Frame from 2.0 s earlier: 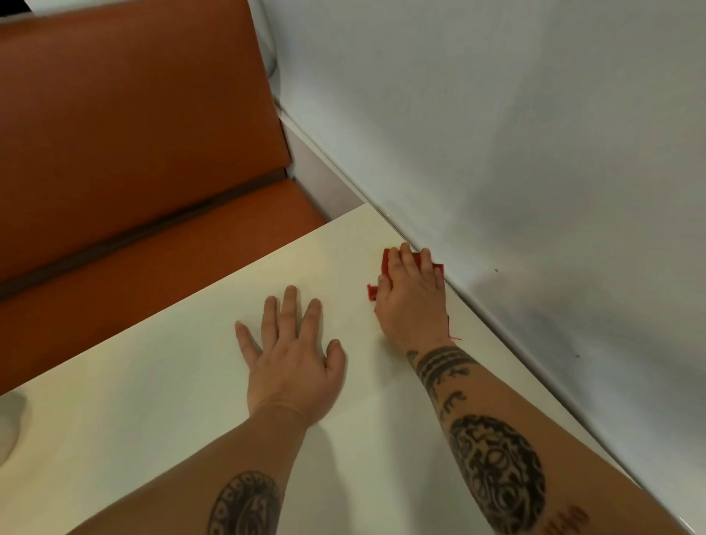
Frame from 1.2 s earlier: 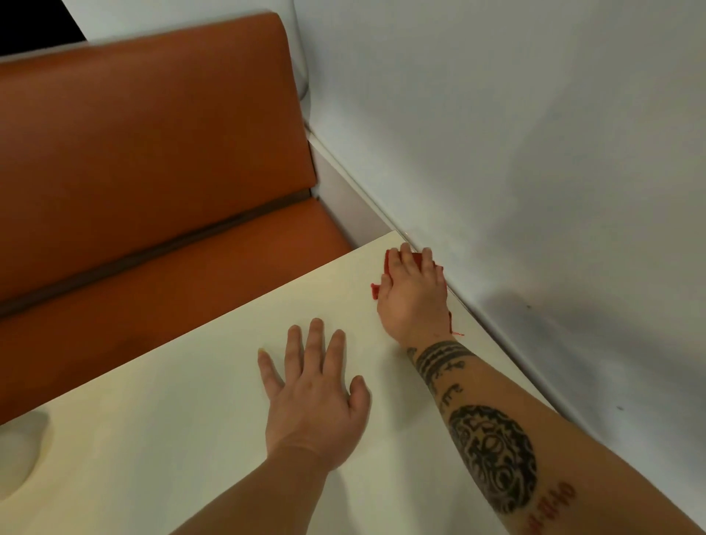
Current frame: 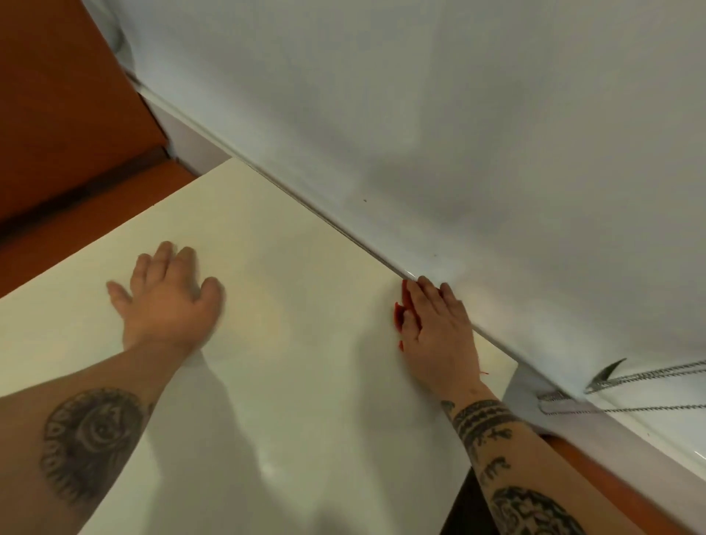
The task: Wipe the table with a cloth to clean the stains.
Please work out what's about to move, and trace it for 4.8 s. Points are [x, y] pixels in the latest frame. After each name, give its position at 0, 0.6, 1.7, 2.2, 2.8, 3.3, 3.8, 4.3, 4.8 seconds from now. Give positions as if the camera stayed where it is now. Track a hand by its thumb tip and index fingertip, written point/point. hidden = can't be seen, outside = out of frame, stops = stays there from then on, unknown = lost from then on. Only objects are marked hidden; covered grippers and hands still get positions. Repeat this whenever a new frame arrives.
red cloth: [417, 318] [334, 447] outside hidden hidden hidden hidden hidden hidden
left hand: [210, 277]/[188, 250] [196, 510]/[211, 459] outside unknown
right hand: [410, 310]/[414, 281] [299, 465]/[306, 412] outside unknown

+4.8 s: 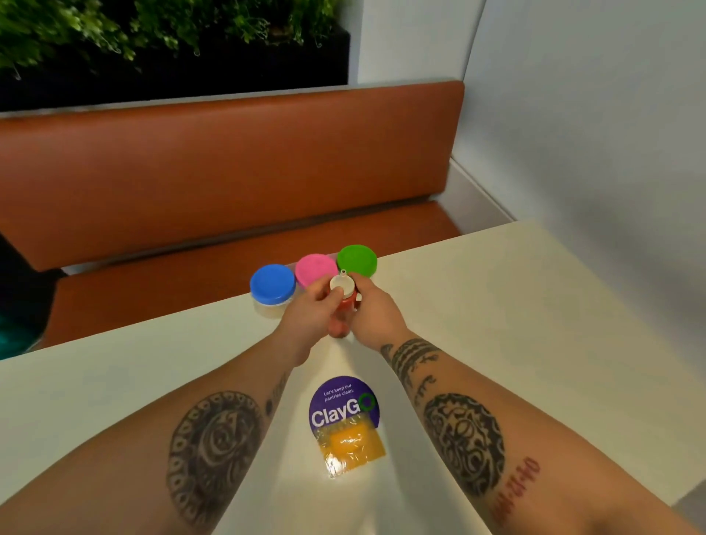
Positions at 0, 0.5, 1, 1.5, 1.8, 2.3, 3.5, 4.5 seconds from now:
red squeeze bottle: [342, 307] [375, 353] [390, 372] stops
three-jar condiment holder with colored lids: [316, 277] [316, 277] [316, 277] [316, 277] [316, 277] [318, 279] [278, 275] [324, 404]
left hand: [340, 284]/[336, 271] [380, 337]/[373, 319] [397, 358]/[389, 344] [355, 321]/[357, 316] [266, 286]/[268, 287] [266, 287]/[265, 297] [198, 205]/[196, 211] [289, 331]/[291, 327]
right hand: [338, 305]/[341, 278] [372, 358]/[379, 324] [387, 385]/[394, 345] [420, 375]/[417, 342] [395, 294]/[395, 297] [365, 254]/[372, 266] [354, 314]/[374, 329] [342, 480]/[366, 495]

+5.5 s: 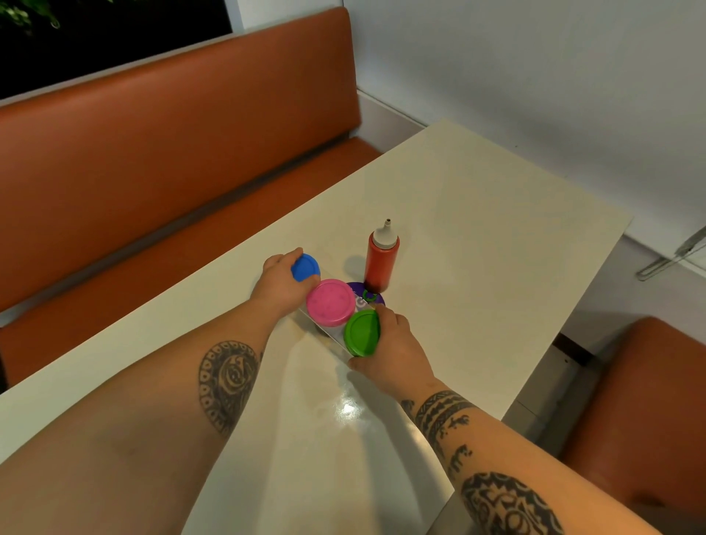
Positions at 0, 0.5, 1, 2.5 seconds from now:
left hand: [317, 276]/[297, 249] [356, 233]/[356, 221] [371, 235]/[373, 225] [321, 264]/[313, 247]
right hand: [350, 362]/[376, 306] [402, 271]/[410, 251] [374, 261]/[384, 238] [371, 313]/[379, 308]

